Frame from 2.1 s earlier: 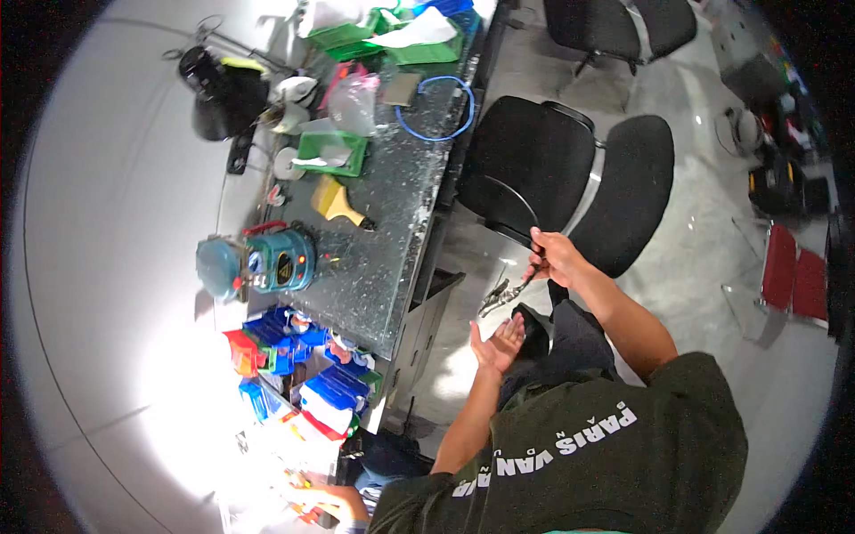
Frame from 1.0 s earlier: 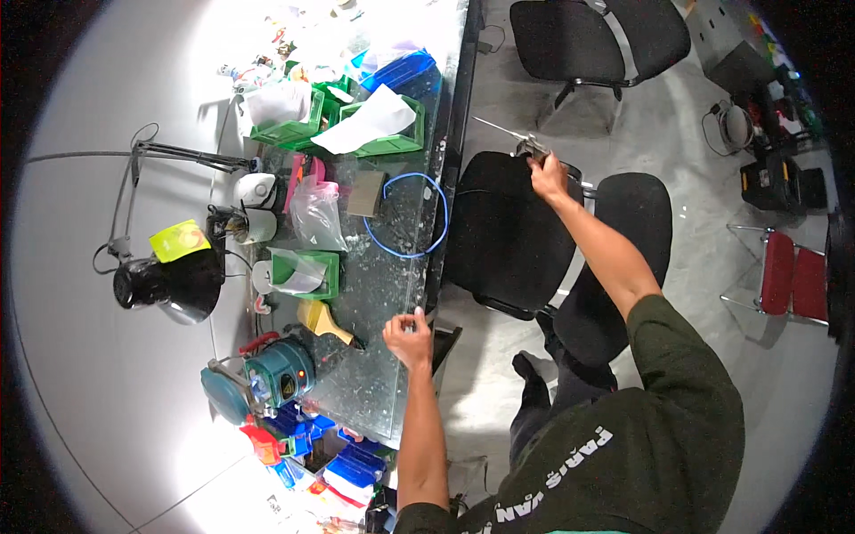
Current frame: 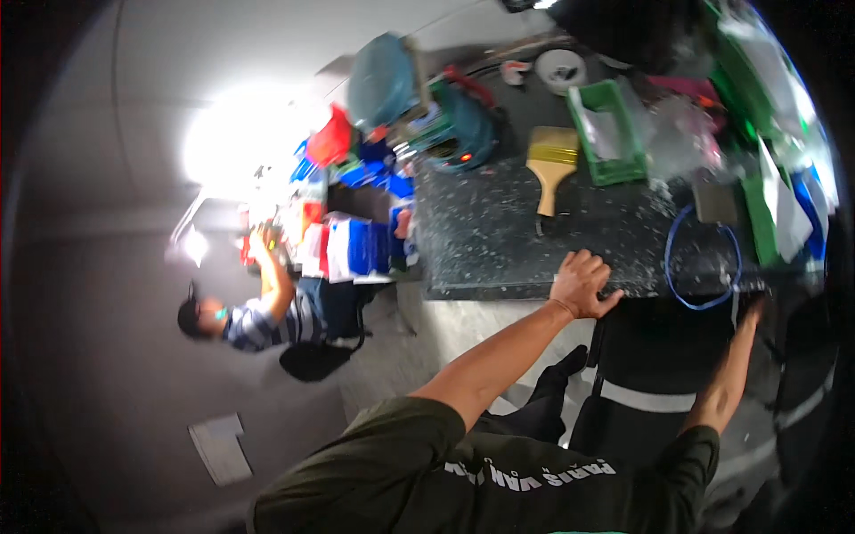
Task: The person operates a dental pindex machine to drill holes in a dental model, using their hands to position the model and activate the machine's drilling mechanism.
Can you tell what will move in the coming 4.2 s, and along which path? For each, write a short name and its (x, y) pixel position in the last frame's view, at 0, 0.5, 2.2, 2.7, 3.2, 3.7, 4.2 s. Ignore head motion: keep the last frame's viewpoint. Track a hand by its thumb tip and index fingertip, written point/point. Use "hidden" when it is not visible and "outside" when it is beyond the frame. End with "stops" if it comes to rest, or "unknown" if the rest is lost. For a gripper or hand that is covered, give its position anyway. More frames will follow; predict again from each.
black office chair: (655, 374) (655, 374) (614, 420) (323, 410) hidden hidden hidden
wide yellow paintbrush: (550, 168) (550, 168) (550, 168) (550, 168) (550, 168) (536, 167) (529, 155)
right hand: (764, 284)/(757, 278) (741, 297)/(741, 293) (608, 517)/(605, 525) outside (508, 405)/(488, 388) (531, 210)/(532, 192) (539, 183)/(535, 171)

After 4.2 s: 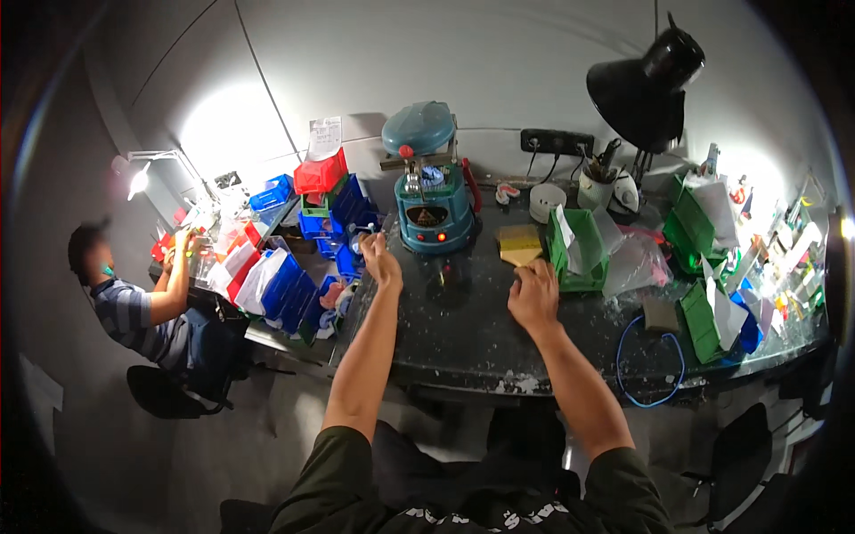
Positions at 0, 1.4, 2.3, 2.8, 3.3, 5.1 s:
left hand: (377, 235)/(376, 235) (417, 231)/(422, 211) (435, 235)/(425, 217) (433, 236)/(419, 215) (428, 239)/(415, 216) (442, 235)/(434, 215)
right hand: (519, 283)/(520, 271) (493, 242)/(496, 218) (491, 239)/(495, 221) (485, 241)/(493, 221) (478, 245)/(493, 223) unknown

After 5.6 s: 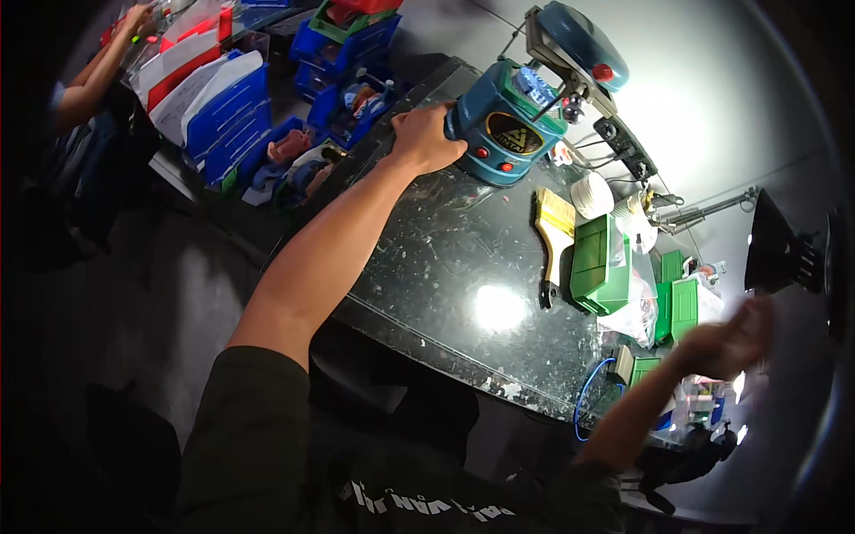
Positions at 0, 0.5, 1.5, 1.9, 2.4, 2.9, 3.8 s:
left hand: (461, 143)/(459, 105) (453, 147)/(453, 102) (508, 80)/(515, 68) (519, 81)/(520, 62) (520, 80)/(517, 61) (520, 79)/(521, 64) (493, 71)/(504, 62)
right hand: (751, 295)/(757, 296) (454, 269)/(455, 262) (454, 273)/(459, 265) (461, 277)/(460, 264) (462, 276)/(460, 263) (463, 277)/(460, 264) (448, 273)/(454, 266)

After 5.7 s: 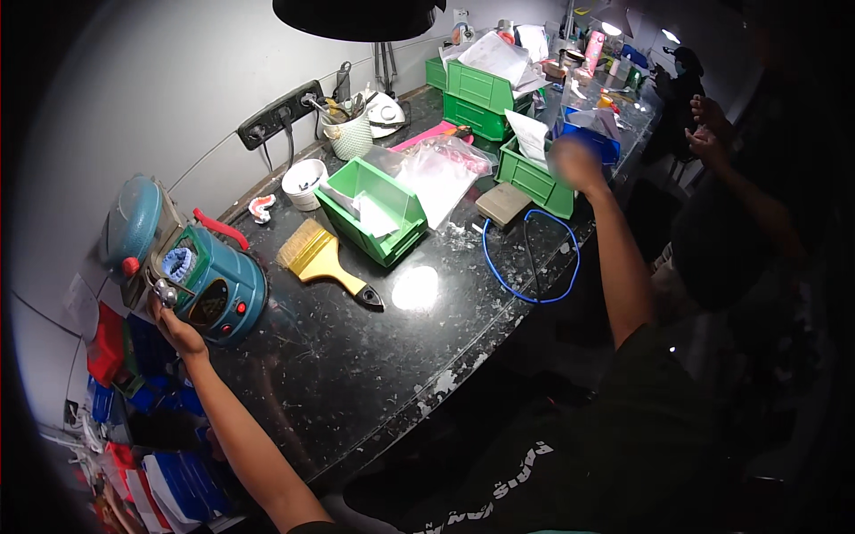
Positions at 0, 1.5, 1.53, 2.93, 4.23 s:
left hand: (160, 303)/(158, 278) (155, 305)/(158, 291) (154, 306)/(157, 292) (178, 278)/(169, 258) (181, 276)/(168, 259)
right hand: (559, 148)/(558, 141) (572, 125)/(583, 132) (580, 132)/(589, 138) (344, 293)/(341, 292) (319, 359)/(316, 357)

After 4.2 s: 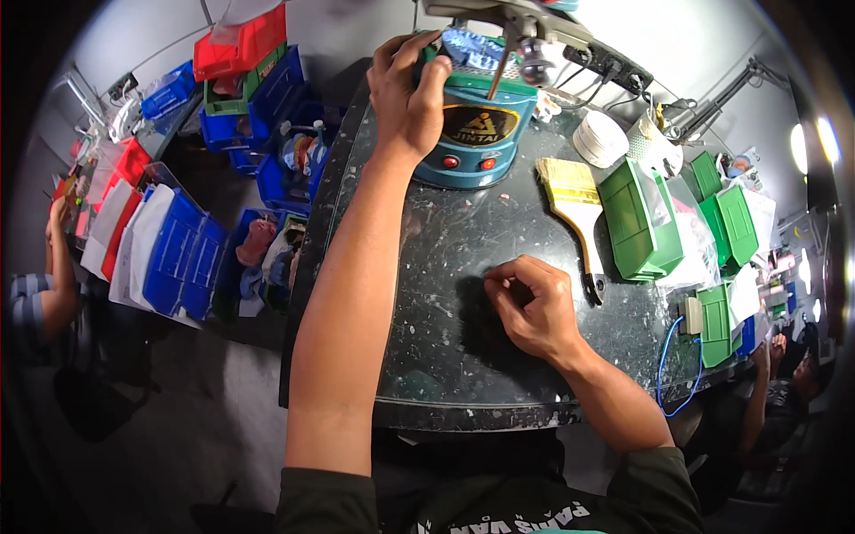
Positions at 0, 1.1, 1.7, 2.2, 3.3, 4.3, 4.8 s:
left hand: (444, 63)/(439, 34) (412, 150)/(386, 109) (433, 155)/(390, 109) (442, 155)/(393, 110) (412, 148)/(386, 113) (409, 147)/(391, 120) (427, 154)/(389, 112)
right hand: (491, 284)/(492, 279) (481, 282)/(481, 276) (482, 283)/(482, 277) (485, 279)/(486, 273) (471, 286)/(472, 280) (469, 289)/(471, 282) (477, 284)/(476, 276)

